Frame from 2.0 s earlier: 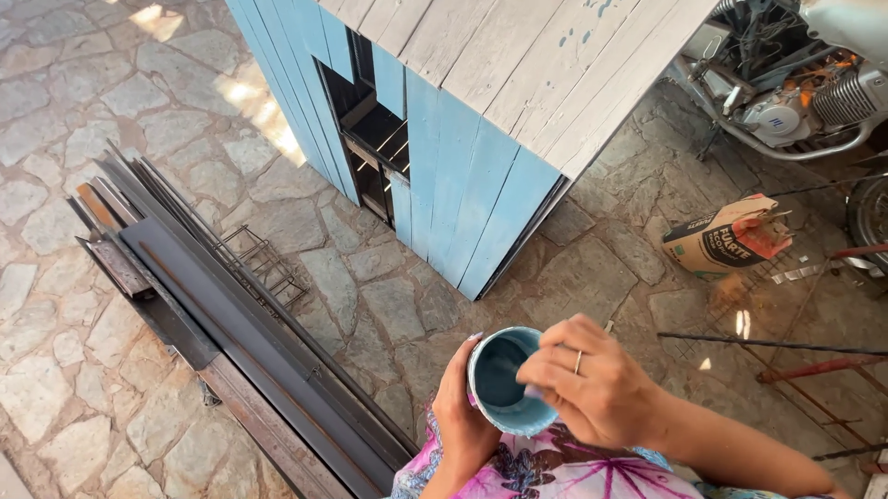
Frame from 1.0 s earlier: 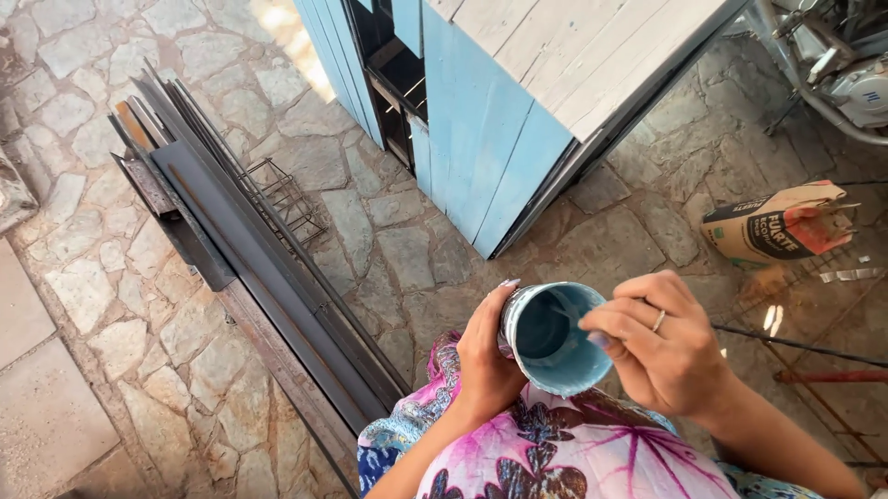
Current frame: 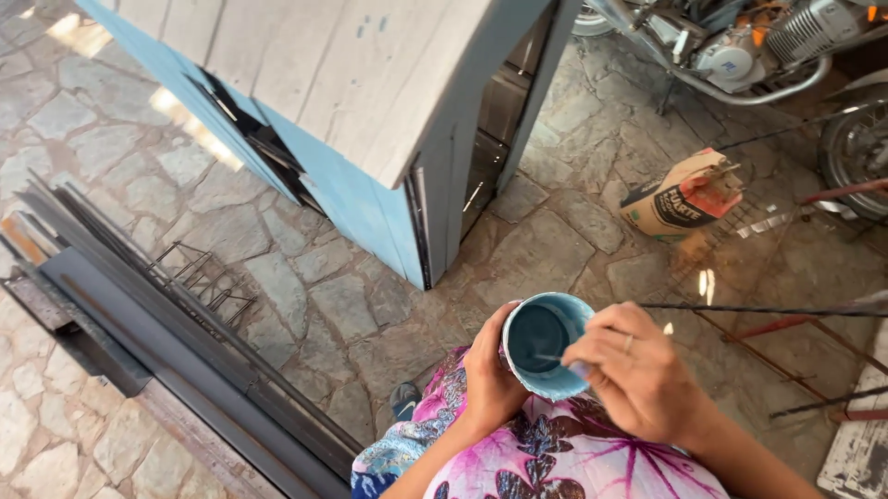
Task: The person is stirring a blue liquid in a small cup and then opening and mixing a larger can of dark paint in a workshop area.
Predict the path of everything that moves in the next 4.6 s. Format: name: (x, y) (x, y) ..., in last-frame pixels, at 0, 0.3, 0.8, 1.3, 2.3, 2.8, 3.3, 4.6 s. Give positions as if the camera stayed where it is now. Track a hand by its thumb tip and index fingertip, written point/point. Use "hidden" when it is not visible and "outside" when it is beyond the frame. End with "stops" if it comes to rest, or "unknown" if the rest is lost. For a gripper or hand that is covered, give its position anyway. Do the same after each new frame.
plastic cup coated with light blue paint: (549, 345) (598, 348) (612, 345) (587, 342) (582, 347) (609, 386) (746, 470) outside
thin metal stirring rod: (551, 358) (612, 355) (623, 340) (604, 327) (637, 311) (683, 363) (860, 468) outside
left hand: (542, 349)/(516, 307) (588, 348)/(565, 303) (599, 340)/(576, 295) (575, 333)/(554, 288) (571, 336)/(578, 280) (603, 368)/(620, 315) (728, 446)/(754, 395) outside
right hand: (580, 358)/(569, 355) (640, 355)/(627, 351) (664, 343)/(648, 340) (643, 338)/(622, 329) (677, 367)/(660, 351) (698, 409)/(688, 399) outside/(861, 498) outside

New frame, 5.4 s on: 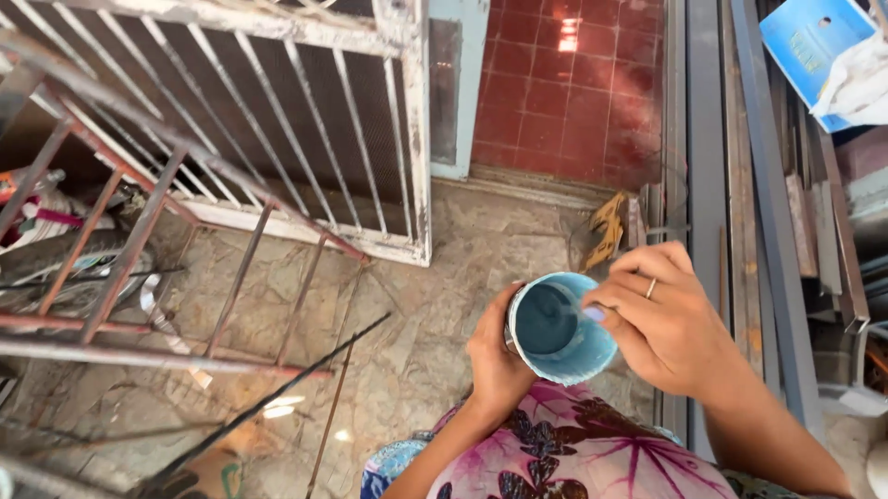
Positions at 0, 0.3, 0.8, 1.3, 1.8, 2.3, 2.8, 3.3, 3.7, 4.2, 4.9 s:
plastic cup coated with light blue paint: (562, 327) (605, 215) (668, 108) outside outside outside outside outside outside outside outside
thin metal stirring rod: (572, 309) (616, 168) (697, 52) outside outside outside outside outside outside outside outside
left hand: (546, 329)/(522, 284) (591, 220)/(567, 179) (658, 119)/(631, 72) outside outside outside outside outside outside outside outside
right hand: (590, 314)/(582, 313) (649, 168)/(632, 176) (725, 39)/(707, 55) outside outside outside outside outside outside outside outside

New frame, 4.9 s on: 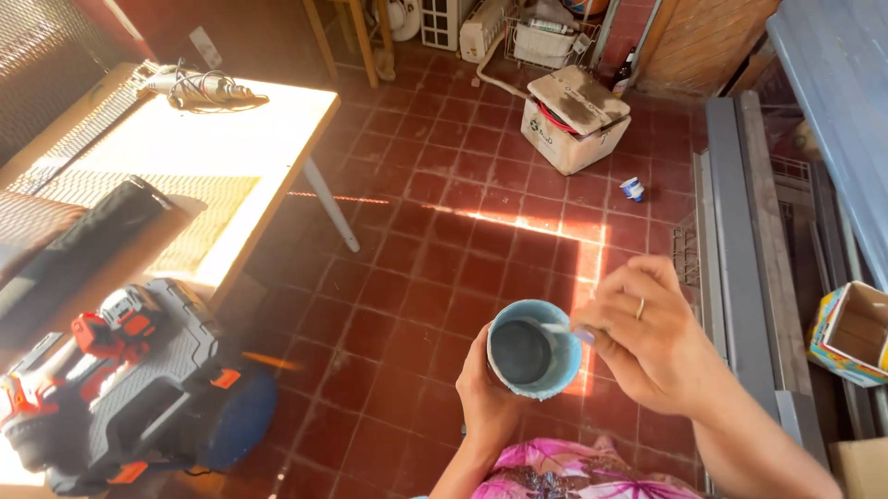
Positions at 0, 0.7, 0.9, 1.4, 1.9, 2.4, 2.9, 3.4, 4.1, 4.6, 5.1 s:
plastic cup coated with light blue paint: (534, 348) (467, 164) (464, 122) (431, 42) outside outside outside outside outside outside outside
thin metal stirring rod: (558, 328) (449, 124) (444, 74) outside outside outside outside outside outside outside outside
left hand: (548, 380)/(500, 321) (465, 171)/(435, 147) (460, 130)/(431, 108) (431, 50)/(408, 31) outside outside outside outside outside outside outside
right hand: (589, 332)/(573, 339) (462, 112)/(458, 122) (458, 66)/(455, 71) outside outside outside outside outside outside outside outside

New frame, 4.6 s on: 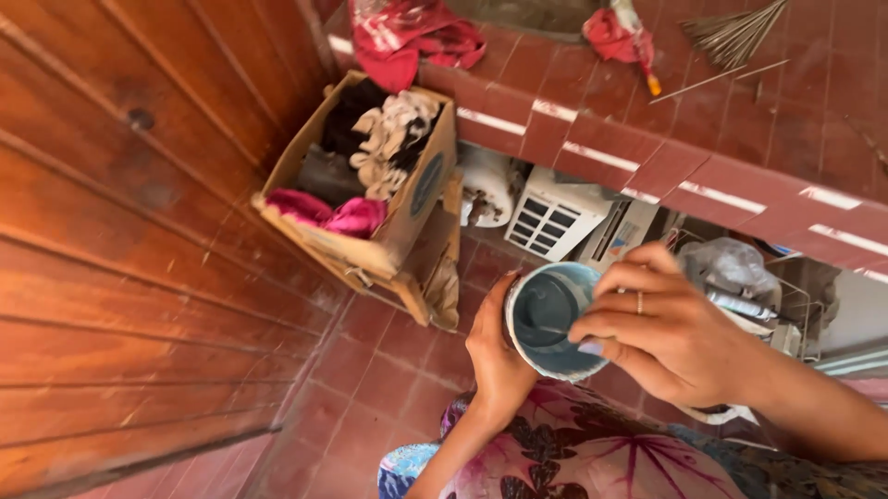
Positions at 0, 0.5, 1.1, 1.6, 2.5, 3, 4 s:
plastic cup coated with light blue paint: (559, 320) (619, 229) (608, 104) (625, 84) (698, 36) (704, 18) (704, 23)
thin metal stirring rod: (554, 330) (626, 197) (629, 63) (635, 48) outside outside outside
left hand: (550, 323)/(512, 278) (604, 232)/(575, 184) (596, 106)/(581, 59) (609, 92)/(603, 47) (710, 59)/(677, 24) (704, 52)/outside (688, 59)/outside
right hand: (587, 334)/(578, 333) (658, 191)/(646, 200) (645, 28)/(637, 36) outside/(655, 8) outside outside outside

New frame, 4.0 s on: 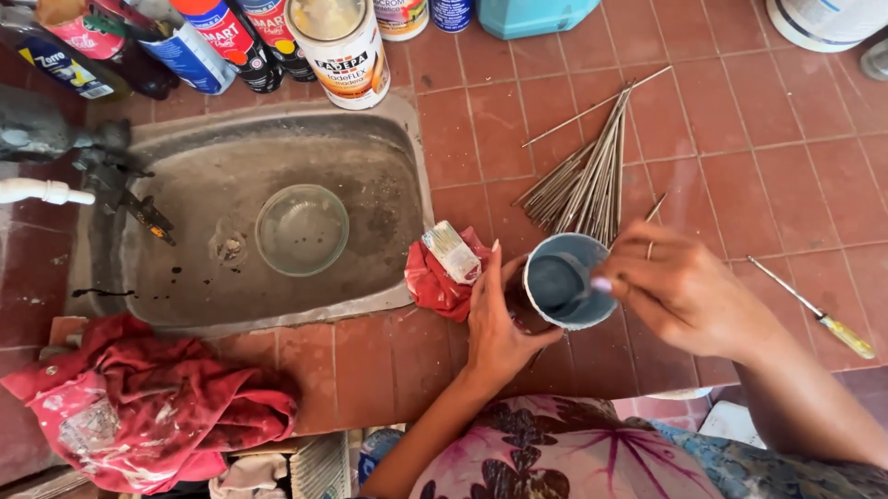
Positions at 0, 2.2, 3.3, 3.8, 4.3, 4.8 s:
plastic cup coated with light blue paint: (562, 284) (580, 272) stops
thin metal stirring rod: (576, 298) (558, 250) stops
small can of dark paint with orange label: hidden hidden (421, 405) (420, 366) (413, 364) (414, 361)
yellow-handled screwdriver: (816, 312) (816, 312) (816, 312) (827, 300) (707, 338) (535, 393)
left hand: (564, 332)/(494, 246) (440, 339)/(359, 295) (461, 410)/(389, 377) (449, 374)/(390, 344) (450, 378)/(375, 336) (440, 377)/(395, 334)

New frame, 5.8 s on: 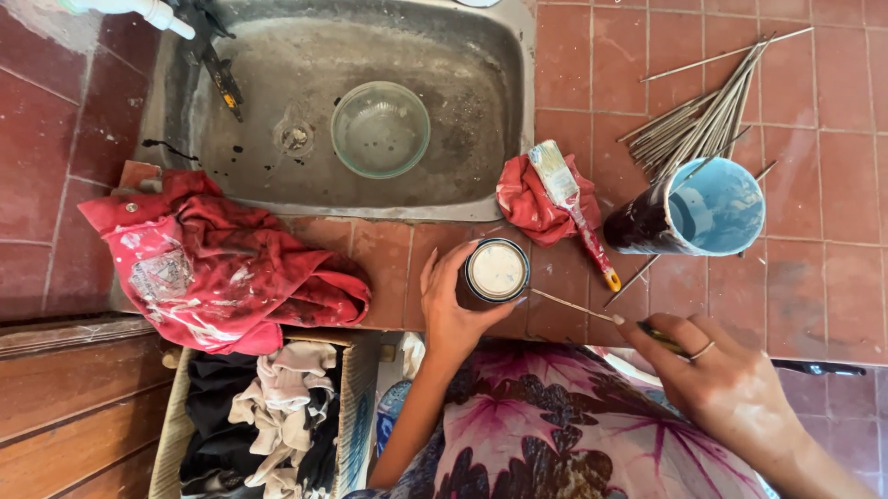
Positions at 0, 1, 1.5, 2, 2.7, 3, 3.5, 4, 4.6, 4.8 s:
small can of dark paint with orange label: (493, 274) (495, 271) (495, 262) (496, 262) (514, 283) (741, 340) (876, 181) (878, 143) outside (885, 150)
round metal paint can lid: (497, 269) (497, 269) (494, 256) (492, 254) (458, 196) (426, 210) (465, 215) (473, 213) (475, 209) (478, 207)
yellow-handled screwdriver: (617, 320) (580, 322) (707, 334) (760, 290) stops
left hand: (517, 294)/(477, 246) (515, 312)/(473, 242) (495, 297)/(504, 200) (490, 287)/(511, 183) (439, 227)/(448, 101) (403, 210)/(414, 165) (451, 205)/(461, 172) (462, 197)/(469, 173) (464, 194)/(472, 166) (468, 190)/(475, 164)
right hand: (643, 348)/(626, 327) (600, 349)/(589, 332) (713, 363)/(726, 343) (736, 336)/(758, 320) (496, 315)/(533, 245) (671, 386)/(750, 297) (785, 228)/outside (849, 200)/outside (854, 191)/outside (874, 220)/outside

